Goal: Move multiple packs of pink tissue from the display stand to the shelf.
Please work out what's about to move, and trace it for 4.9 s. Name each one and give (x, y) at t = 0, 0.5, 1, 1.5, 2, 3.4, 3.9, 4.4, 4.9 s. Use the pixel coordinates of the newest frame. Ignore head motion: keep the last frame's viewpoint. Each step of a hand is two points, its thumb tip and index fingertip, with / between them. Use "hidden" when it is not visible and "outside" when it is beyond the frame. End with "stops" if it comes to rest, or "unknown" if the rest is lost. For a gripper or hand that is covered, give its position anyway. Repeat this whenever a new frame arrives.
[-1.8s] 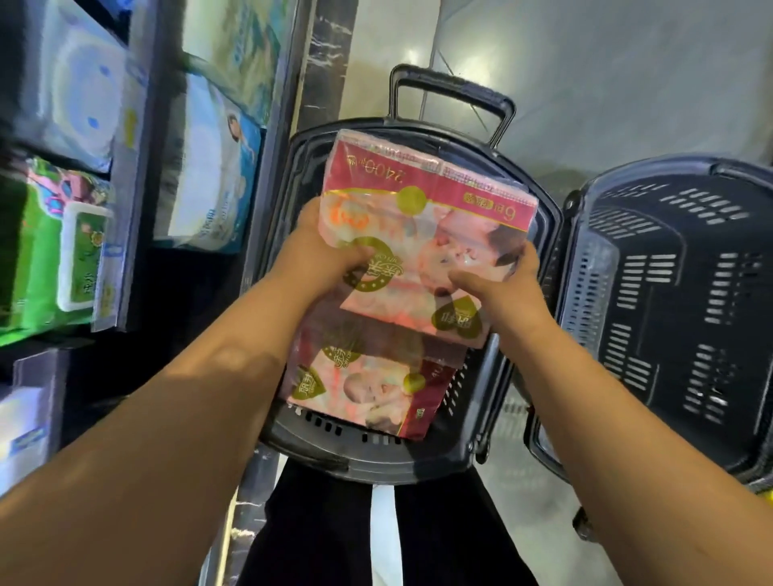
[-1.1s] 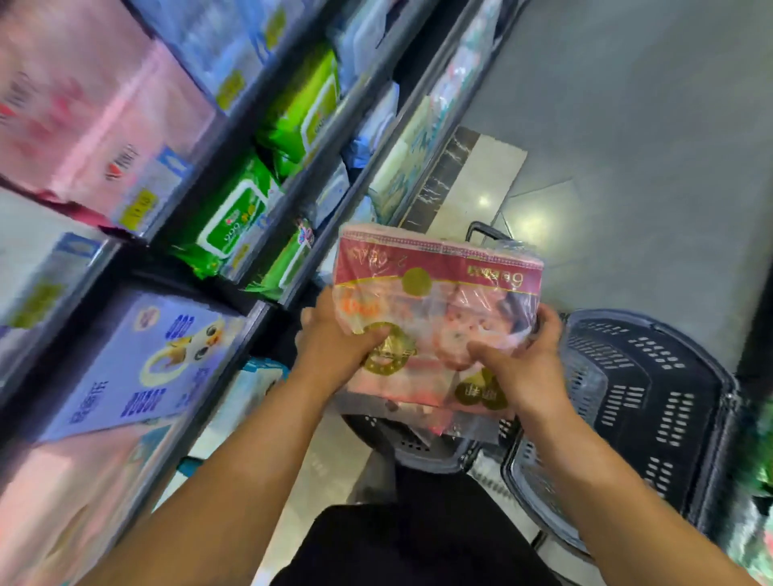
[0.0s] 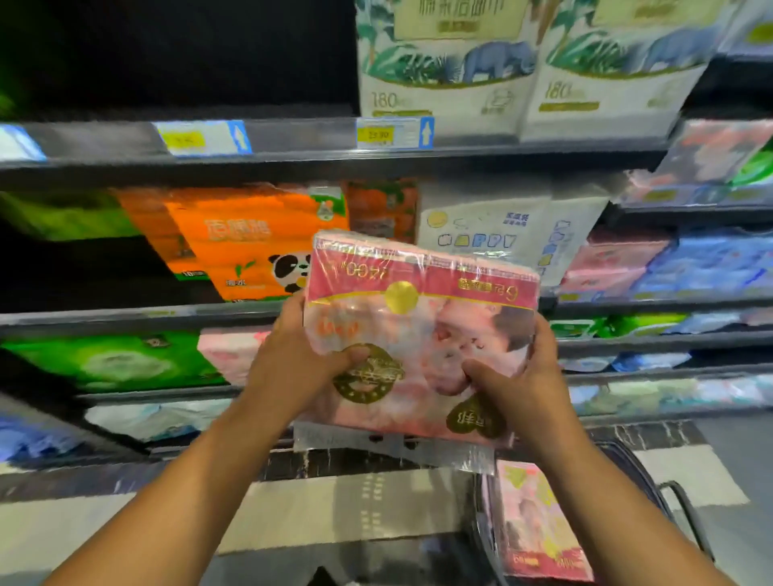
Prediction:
pink tissue pack with baby picture: (417, 341) (297, 230) (216, 89) (241, 41) (259, 58) (311, 28) stops
left hand: (367, 347)/(326, 293) (179, 250)/(62, 169) outside outside (187, 33)/(151, 38) (249, 30)/outside (208, 42)/outside (198, 142)/(201, 83) (324, 385)/(355, 346)
right hand: (468, 362)/(513, 314) (342, 230)/(397, 133) (187, 38)/outside outside (282, 37)/(303, 47) (310, 76)/(291, 0) (258, 47)/(272, 22) (252, 152)/(283, 105) (376, 449)/(422, 410)

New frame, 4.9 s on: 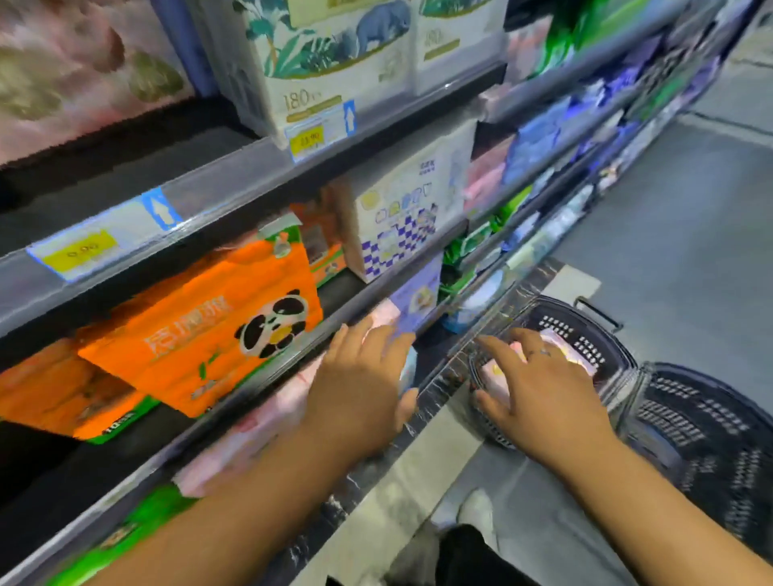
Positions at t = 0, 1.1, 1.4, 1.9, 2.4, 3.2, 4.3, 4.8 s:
pink tissue pack with baby picture: (501, 381) (501, 381) (501, 381) (524, 395) (539, 375) (536, 314) (273, 320) (85, 168)
left hand: (420, 392)/(407, 344) (560, 347)/(553, 322) (531, 361)/(526, 340) (524, 366)/(513, 352) (531, 343)/(518, 323) (526, 301)/(478, 277) (174, 428)/(36, 365) outside
right hand: (489, 406)/(495, 350) (599, 375)/(613, 360) (554, 375)/(576, 375) (536, 386)/(570, 402) (552, 363)/(587, 369) (575, 301)/(591, 270) (354, 311)/(378, 187) (180, 126)/outside

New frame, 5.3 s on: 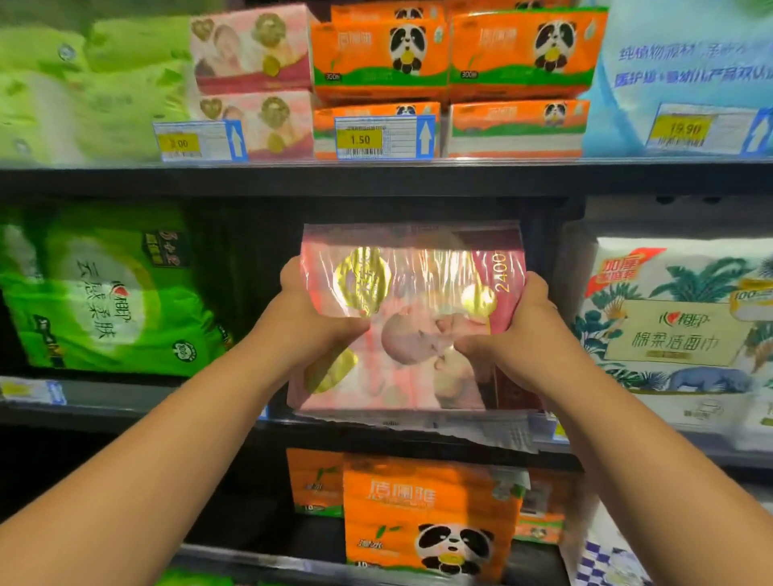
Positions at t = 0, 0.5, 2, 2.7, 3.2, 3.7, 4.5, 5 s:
pink tissue pack with baby picture: (413, 321) (414, 316) (449, 296) (452, 297) (445, 309) stops
left hand: (369, 318)/(313, 255) (388, 324)/(351, 288) (410, 302)/(370, 254) (419, 295)/(407, 284) (402, 344)/(388, 282) outside/(577, 488) outside outside
right hand: (444, 341)/(508, 276) (446, 331)/(490, 316) (490, 309)/(498, 280) (481, 326)/(491, 287) (450, 352)/(470, 317) outside/(660, 550) outside outside

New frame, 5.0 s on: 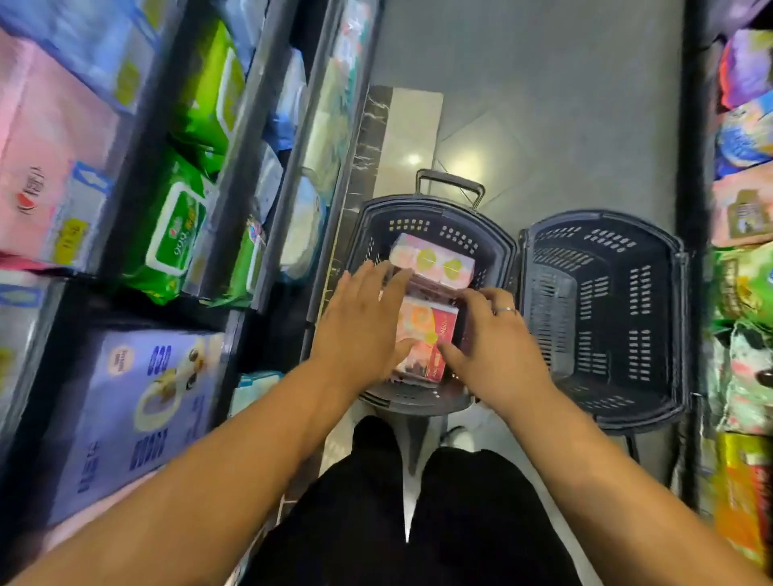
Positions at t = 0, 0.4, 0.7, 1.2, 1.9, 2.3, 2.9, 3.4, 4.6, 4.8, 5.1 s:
pink tissue pack with baby picture: (431, 262) (431, 262) (420, 258) (428, 255) (424, 291) (372, 311) (273, 460) outside hidden hidden hidden
left hand: (418, 329)/(404, 255) (414, 305)/(394, 266) (413, 302)/(392, 274) (417, 302)/(393, 285) (369, 298)/(367, 292) (281, 335)/(279, 323) outside unknown
right hand: (439, 342)/(461, 289) (432, 289)/(448, 250) (424, 282)/(436, 238) (424, 275)/(439, 232) (459, 300)/(451, 286) (435, 309)/(422, 272) (359, 441)/(319, 389) unknown

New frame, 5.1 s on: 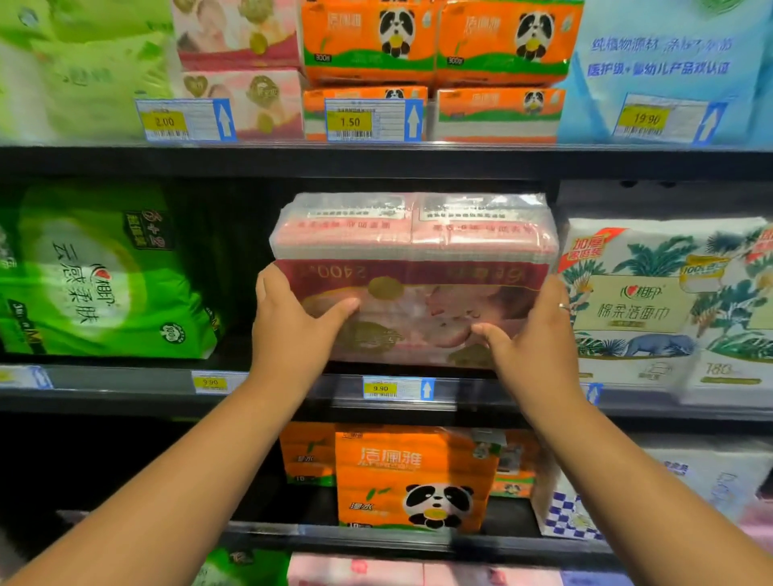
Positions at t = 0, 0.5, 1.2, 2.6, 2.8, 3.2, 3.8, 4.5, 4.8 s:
pink tissue pack with baby picture: (413, 284) (415, 296) (427, 290) (447, 306) stops
left hand: (352, 298)/(302, 266) (375, 293)/(331, 262) (396, 303)/(349, 270) outside/(582, 555) outside outside outside outside outside
right hand: (474, 322)/(518, 274) (467, 315)/(511, 273) (463, 329)/(458, 275) outside outside outside outside outside outside

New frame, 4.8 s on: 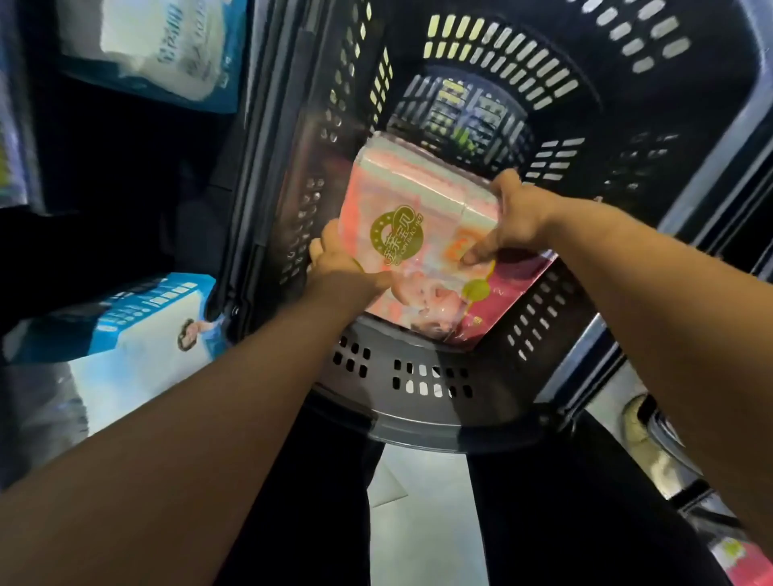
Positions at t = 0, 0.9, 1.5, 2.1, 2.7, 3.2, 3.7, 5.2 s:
pink tissue pack with baby picture: (435, 242) (408, 392) hidden hidden hidden hidden hidden hidden

